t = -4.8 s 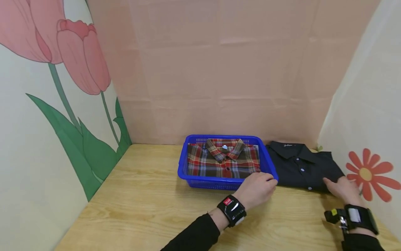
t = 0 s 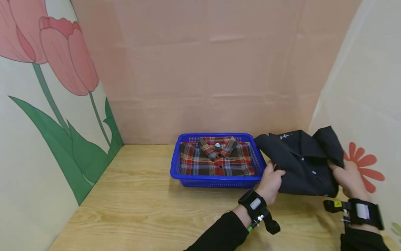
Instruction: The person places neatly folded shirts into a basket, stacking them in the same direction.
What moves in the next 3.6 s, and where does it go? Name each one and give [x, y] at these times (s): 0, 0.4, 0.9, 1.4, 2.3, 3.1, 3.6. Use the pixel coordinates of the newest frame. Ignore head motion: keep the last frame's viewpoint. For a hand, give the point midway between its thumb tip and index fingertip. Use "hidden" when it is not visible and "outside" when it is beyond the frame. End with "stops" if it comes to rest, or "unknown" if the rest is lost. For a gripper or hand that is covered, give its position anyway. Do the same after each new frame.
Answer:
folded black button-up shirt: [305, 165] [300, 160] [293, 157] [285, 153] [267, 151] [264, 152] [259, 146]
left hand: [295, 164] [292, 160] [277, 154] [268, 146] [250, 143] [246, 144] [240, 139]
right hand: [339, 164] [336, 156] [328, 150] [319, 151] [303, 149] [298, 147] [298, 144]

